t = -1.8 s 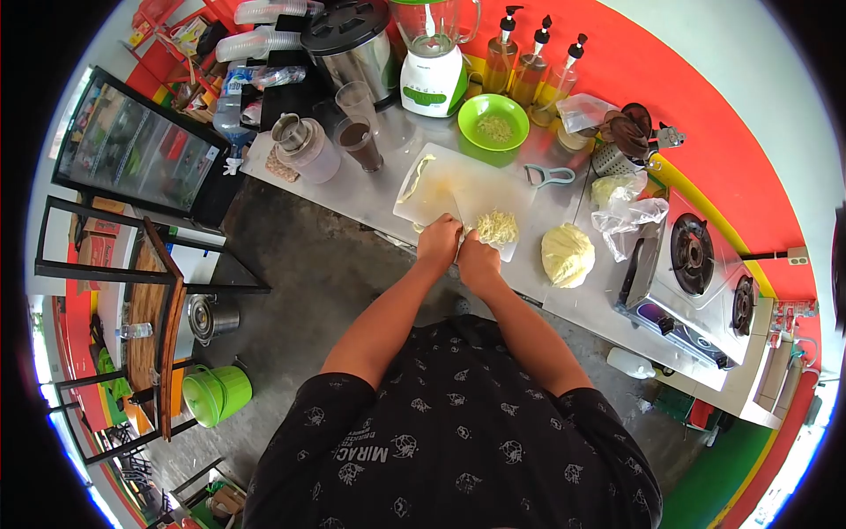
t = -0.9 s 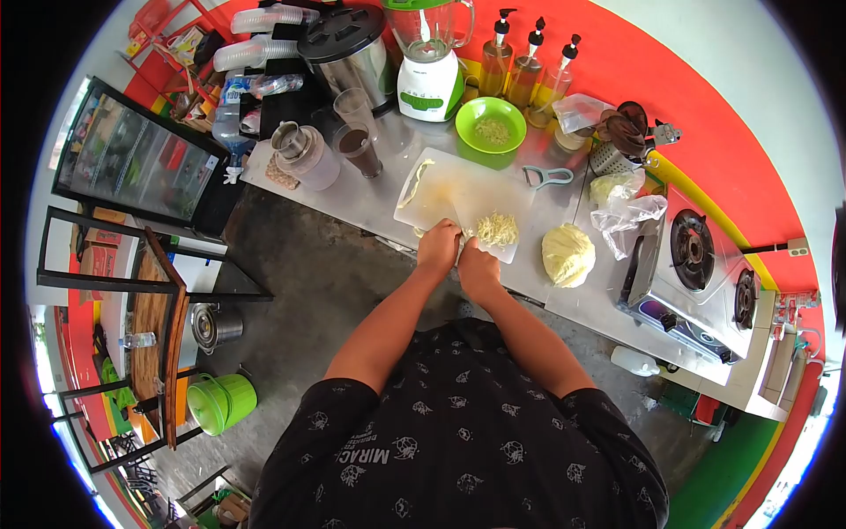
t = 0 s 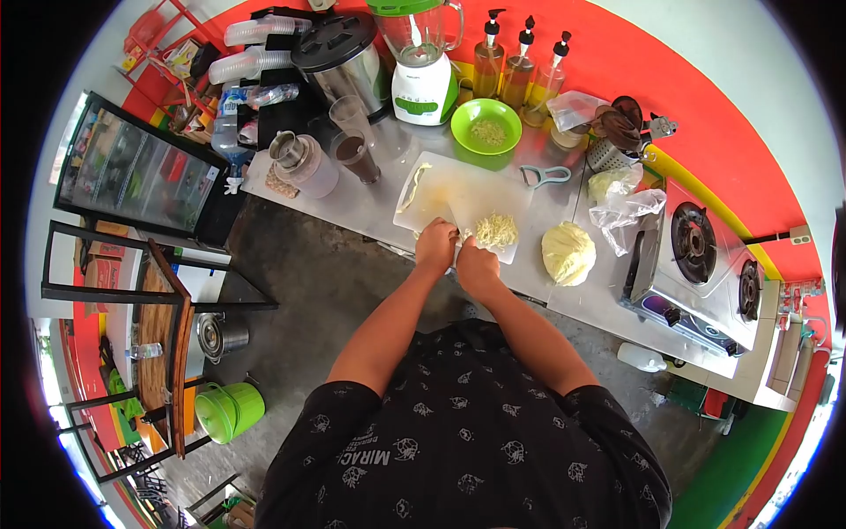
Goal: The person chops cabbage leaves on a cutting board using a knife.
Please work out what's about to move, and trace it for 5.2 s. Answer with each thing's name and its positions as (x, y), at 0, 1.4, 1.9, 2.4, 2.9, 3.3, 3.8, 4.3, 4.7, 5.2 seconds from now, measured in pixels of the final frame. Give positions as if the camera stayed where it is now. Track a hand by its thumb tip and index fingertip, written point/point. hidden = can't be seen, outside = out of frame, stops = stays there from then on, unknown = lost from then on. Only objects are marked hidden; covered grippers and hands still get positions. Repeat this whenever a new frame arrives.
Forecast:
kitchen knife: (459, 230) (457, 228) (456, 231) (455, 229) (453, 232) (453, 231) (453, 236) (474, 222) (465, 221) (461, 232)
right hand: (466, 257)/(472, 246) (463, 257)/(470, 246) (463, 257)/(470, 248) (463, 256)/(470, 245) (461, 259)/(468, 250) (460, 257)/(467, 245) (462, 258)/(468, 249) (483, 254)/(489, 246) (473, 252)/(480, 245) (470, 255)/(475, 249)

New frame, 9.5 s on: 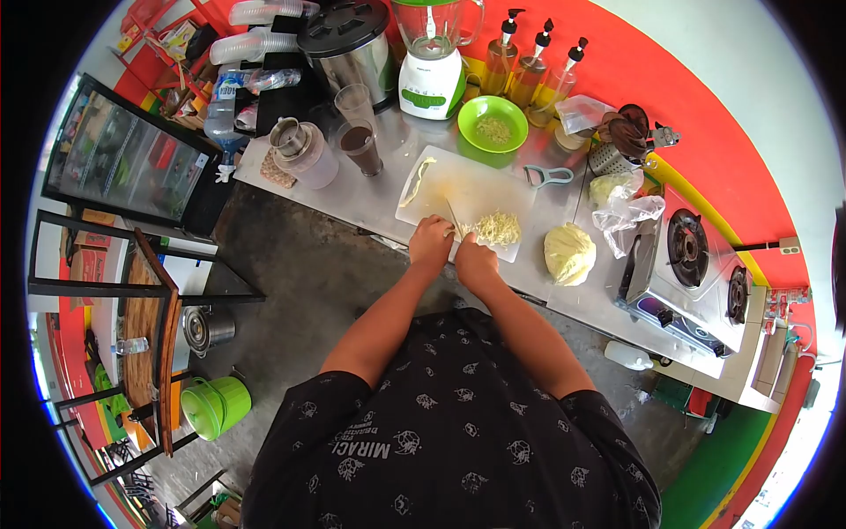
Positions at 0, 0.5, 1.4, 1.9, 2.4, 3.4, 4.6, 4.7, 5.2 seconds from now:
kitchen knife: (457, 225) (464, 227) (477, 226) (469, 231) (466, 223) (466, 226) (464, 226) (462, 226) (476, 225)
right hand: (464, 253)/(472, 241) (481, 254)/(485, 249) (489, 258)/(494, 249) (478, 259)/(482, 254) (475, 253)/(480, 246) (476, 262)/(481, 246) (474, 264)/(480, 244) (473, 263)/(477, 244) (496, 254)/(499, 244)

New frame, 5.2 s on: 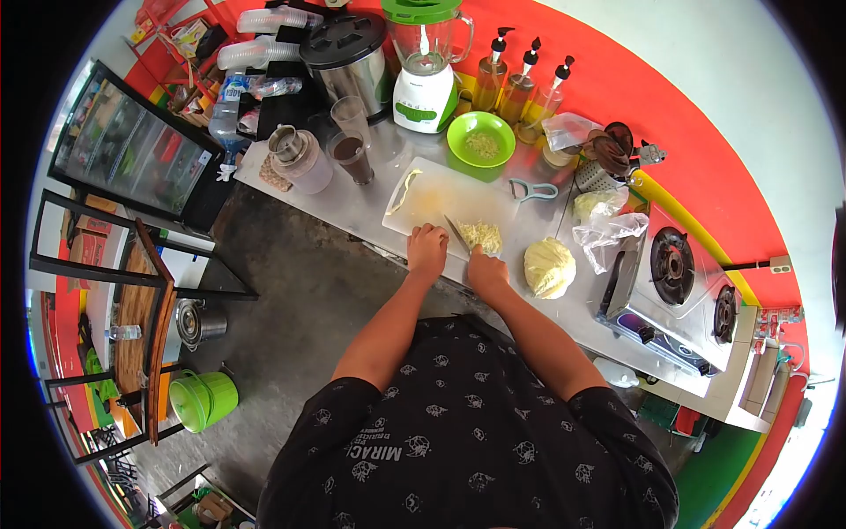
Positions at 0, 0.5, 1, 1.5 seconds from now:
kitchen knife: (459, 237) (499, 234) (498, 236) (481, 242)
right hand: (476, 265)/(480, 255) (502, 267)/(508, 257) (492, 267)/(501, 258) (490, 271)/(504, 263)

